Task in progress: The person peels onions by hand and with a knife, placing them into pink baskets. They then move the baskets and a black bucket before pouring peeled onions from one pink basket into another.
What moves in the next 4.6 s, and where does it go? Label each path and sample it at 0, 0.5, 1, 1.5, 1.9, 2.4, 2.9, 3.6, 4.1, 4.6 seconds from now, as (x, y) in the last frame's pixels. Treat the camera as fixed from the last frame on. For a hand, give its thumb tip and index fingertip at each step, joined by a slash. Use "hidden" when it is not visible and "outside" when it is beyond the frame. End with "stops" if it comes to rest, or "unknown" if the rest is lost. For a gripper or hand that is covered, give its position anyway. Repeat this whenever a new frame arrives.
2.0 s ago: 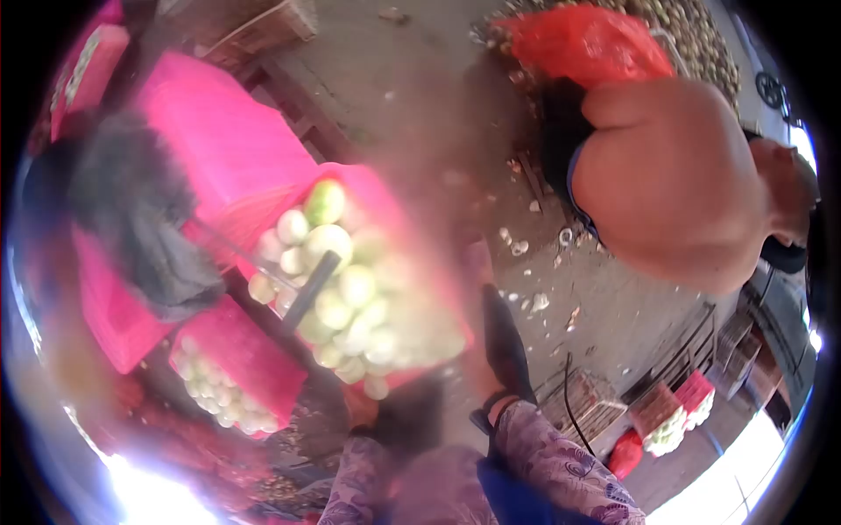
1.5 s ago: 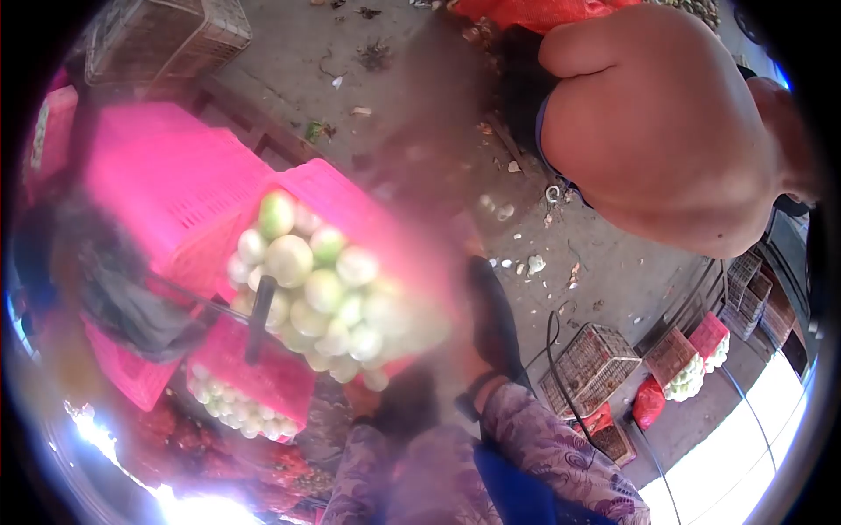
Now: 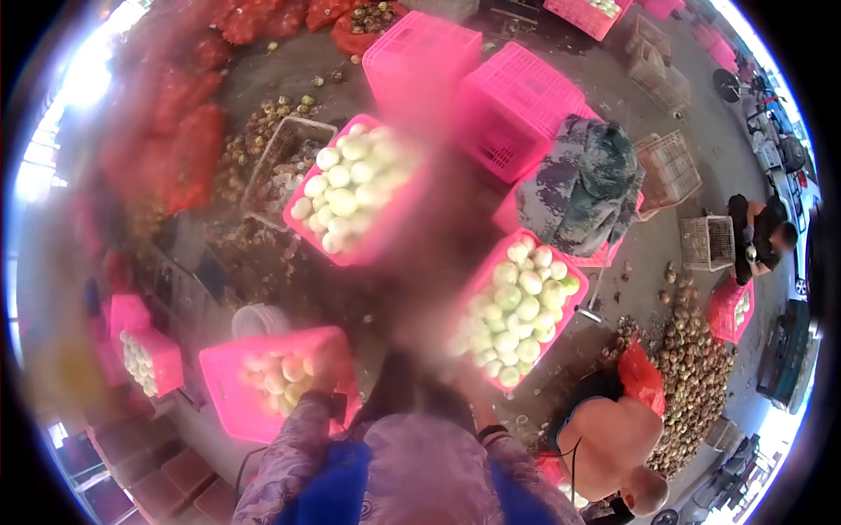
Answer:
left hand: (333, 342)/(335, 334) (303, 319)/(302, 316) (276, 250)/(274, 249) (260, 240)/(265, 244) (265, 211)/(265, 214) (229, 186)/(233, 190) (251, 176)/(253, 174) (295, 164)/(299, 160) (322, 148)/(326, 159) (327, 162)/(329, 150)
right hand: (452, 371)/(456, 371) (511, 423)/(516, 424) (442, 427)/(449, 421) (448, 408)/(451, 405) (425, 414)/(430, 411) (357, 372)/(362, 370) (363, 355)/(370, 352) (332, 258)/(340, 261) (305, 252)/(309, 256) (316, 258)/(319, 261)

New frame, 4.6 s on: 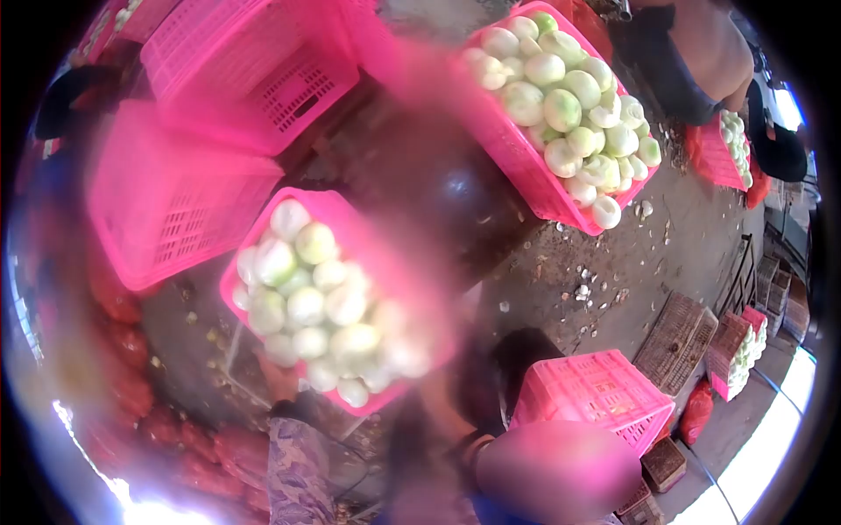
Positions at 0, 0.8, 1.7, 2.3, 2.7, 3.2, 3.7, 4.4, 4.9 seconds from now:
pink basket full of peeled onions: (335, 302) (425, 232) (466, 206) (466, 200) (459, 201) stops
left hand: (285, 349)/(268, 338) (331, 295)/(359, 284) (378, 245)/(394, 233) (372, 233)/(388, 225) (363, 263)/(369, 257) (318, 432)/(323, 420) (301, 444)/(308, 432) (294, 460)/(299, 457) (319, 480)/(306, 471)
right hand: (422, 382)/(427, 376) (524, 285)/(527, 272) (518, 284)/(510, 278) (502, 265)/(497, 265) (531, 293)/(530, 291) (560, 421)/(561, 416) (546, 483)/(557, 475) (566, 468)/(566, 466) (565, 473)/(563, 465)

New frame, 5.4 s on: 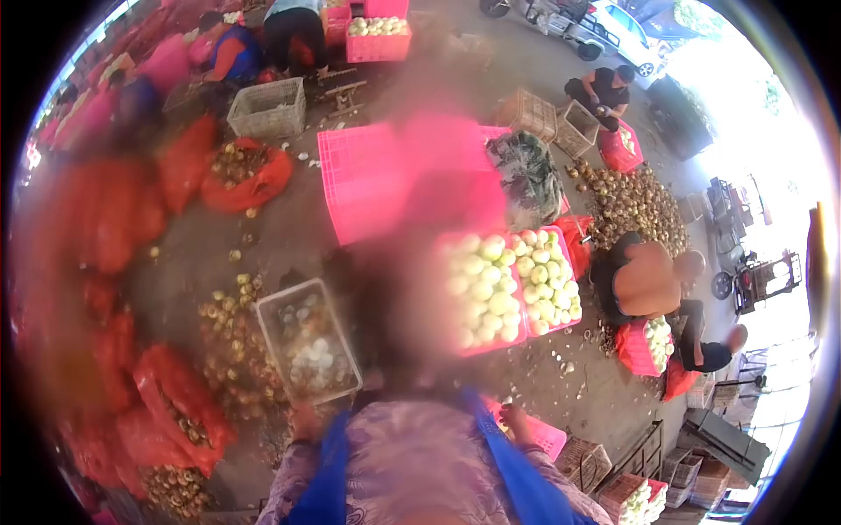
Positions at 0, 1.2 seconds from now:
right hand: (499, 407)/(500, 406) (509, 405)/(516, 394)

